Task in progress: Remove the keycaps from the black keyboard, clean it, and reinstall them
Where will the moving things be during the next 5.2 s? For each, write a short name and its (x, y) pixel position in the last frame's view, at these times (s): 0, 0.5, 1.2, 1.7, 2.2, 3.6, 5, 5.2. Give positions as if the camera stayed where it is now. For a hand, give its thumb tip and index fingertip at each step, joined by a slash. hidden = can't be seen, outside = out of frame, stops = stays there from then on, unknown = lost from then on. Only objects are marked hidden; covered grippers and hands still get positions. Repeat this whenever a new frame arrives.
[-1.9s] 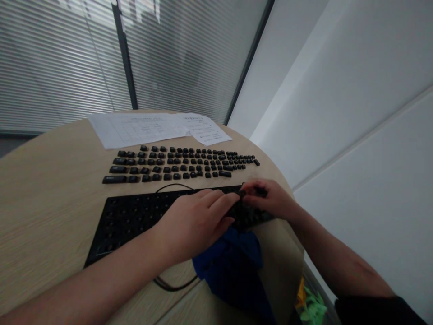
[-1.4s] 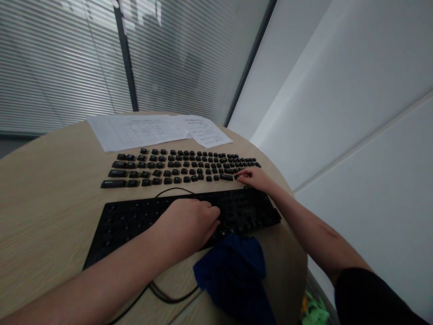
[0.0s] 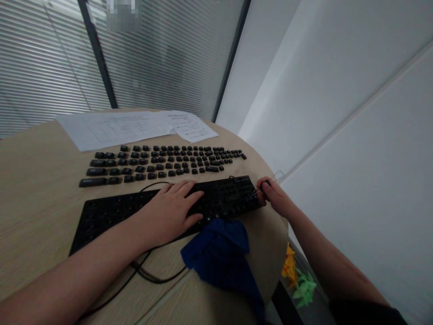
keycap puller with black handle and wire loop: (266, 184) (261, 184) (266, 191) (267, 192) (243, 197) hidden (266, 183) (264, 184)
small black keycap: hidden hidden hidden (244, 198) (224, 218) (227, 168) stops
left hand: (200, 213)/(203, 193) (200, 213)/(203, 194) (201, 214)/(203, 194) (207, 210)/(211, 196) (221, 224)/(223, 223) (209, 207)/(216, 205) (206, 215)/(209, 197) (206, 214)/(208, 197)
right hand: (261, 182)/(259, 186) (252, 185)/(254, 189) (258, 188)/(258, 194) (259, 189)/(258, 195) (235, 197)/(236, 202) (229, 168)/(228, 168) (256, 182)/(258, 187) (255, 184)/(257, 189)

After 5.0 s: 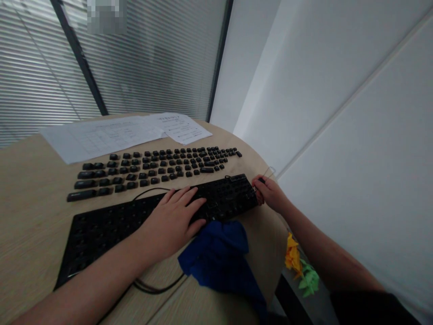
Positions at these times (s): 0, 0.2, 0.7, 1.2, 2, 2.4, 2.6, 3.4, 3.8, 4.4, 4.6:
keycap puller with black handle and wire loop: (261, 181) (260, 182) (254, 189) (269, 184) (237, 203) (238, 208) (244, 202) hidden hidden hidden hidden
small black keycap: hidden hidden hidden hidden (219, 226) (226, 200) (228, 189) (236, 161) (226, 164) stops
left hand: (202, 219)/(204, 200) (202, 218)/(204, 200) (203, 218)/(204, 200) (202, 219)/(204, 200) (217, 230)/(221, 229) (219, 240)/(223, 240) (217, 230)/(220, 230) (210, 222)/(216, 212) (204, 217)/(211, 210) stops
right hand: (251, 180)/(254, 185) (250, 182)/(253, 187) (248, 190)/(248, 193) (259, 180)/(260, 187) (229, 202)/(231, 207) (229, 195)/(235, 214) (231, 204)/(232, 216) (238, 164)/(235, 162) (228, 164)/(227, 163) (233, 159)/(230, 156) (253, 150)/(249, 153)

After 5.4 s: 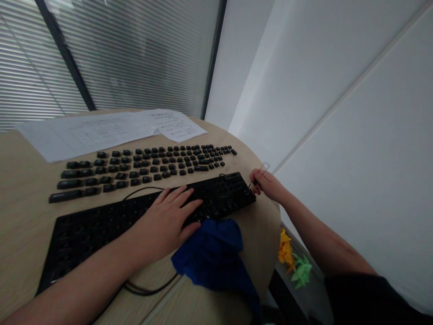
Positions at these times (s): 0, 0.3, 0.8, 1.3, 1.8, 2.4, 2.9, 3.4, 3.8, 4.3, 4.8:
keycap puller with black handle and wire loop: (257, 178) (258, 180) (261, 182) (257, 180) (259, 185) (262, 186) (263, 176) (228, 194) (227, 198) (229, 212) (253, 191)
small black keycap: hidden hidden hidden hidden hidden hidden (246, 187) (210, 212) (210, 216) (209, 222) (232, 162)
left hand: (198, 222)/(201, 203) (198, 222)/(201, 203) (198, 222)/(201, 202) (198, 222)/(201, 202) (198, 223)/(201, 203) (197, 222)/(201, 203) (199, 221)/(204, 203) (207, 219)/(209, 217) (204, 231)/(208, 229) (206, 228)/(212, 225) (202, 219)/(202, 217)
right hand: (250, 172)/(253, 181) (249, 175)/(253, 184) (255, 175)/(257, 185) (250, 173)/(254, 181) (249, 183)/(254, 192) (261, 174)/(260, 185) (262, 163)/(262, 175) (223, 179)/(226, 191) (221, 182)/(224, 200) (209, 227)/(206, 220) (230, 167)/(229, 165)

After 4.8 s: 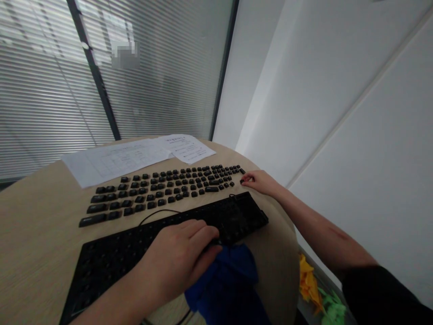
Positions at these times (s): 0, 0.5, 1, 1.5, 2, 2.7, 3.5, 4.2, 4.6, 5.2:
keycap puller with black handle and wire loop: (267, 213) (282, 198) (294, 186) (286, 203) (280, 204) (277, 204) (278, 204) (267, 207) (257, 225) (255, 229)
long black keycap: hidden hidden hidden (266, 216) (266, 216) (266, 216) (266, 215) (239, 219) (221, 237) (224, 241)
left hand: (217, 244)/(217, 242) (213, 239)/(202, 253) (205, 238)/(207, 238) (209, 244)/(212, 220) (210, 243)/(218, 230) (211, 243)/(219, 231) (211, 243)/(218, 230) (222, 241)/(223, 209) (221, 244)/(222, 223) (223, 244)/(220, 234)
right hand: (241, 186)/(240, 184) (238, 183)/(235, 179) (299, 174)/(285, 180) (279, 201)/(279, 203) (272, 198)/(276, 207) (266, 203)/(271, 209) (268, 201)/(273, 207) (266, 199)/(263, 209) (257, 218)/(251, 225) (248, 220)/(251, 229)

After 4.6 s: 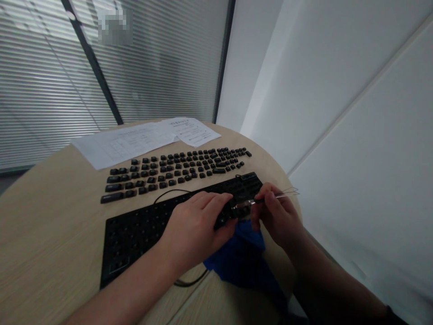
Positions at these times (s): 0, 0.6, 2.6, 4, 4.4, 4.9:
keycap puller with black handle and wire loop: (266, 199) (264, 203) hidden hidden hidden (283, 153)
long black keycap: (232, 209) (234, 213) (247, 163) (250, 166) stops
left hand: (231, 216)/(232, 198) (234, 216)/(229, 207) unknown
right hand: (266, 191)/(260, 200) (257, 195)/(259, 204) (248, 166)/(249, 163) (250, 178)/(252, 180) (251, 180)/(253, 181) (289, 136)/(271, 149)

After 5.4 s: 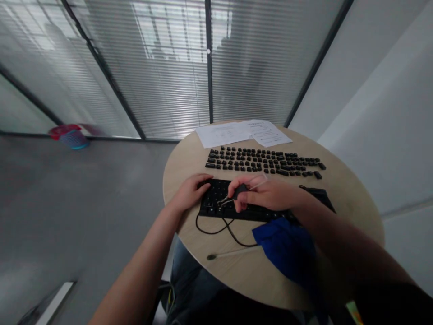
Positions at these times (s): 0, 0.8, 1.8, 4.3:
keycap puller with black handle and wire loop: (240, 190) (214, 197) (213, 199) hidden
medium-width black keycap: (204, 210) (204, 210) (204, 210) (208, 172)
left hand: (209, 184)/(214, 179) (204, 216)/(207, 210) (203, 216)/(206, 208) (206, 175)/(208, 172)
right hand: (233, 198)/(231, 196) (202, 201)/(208, 206) (202, 207)/(207, 209) unknown

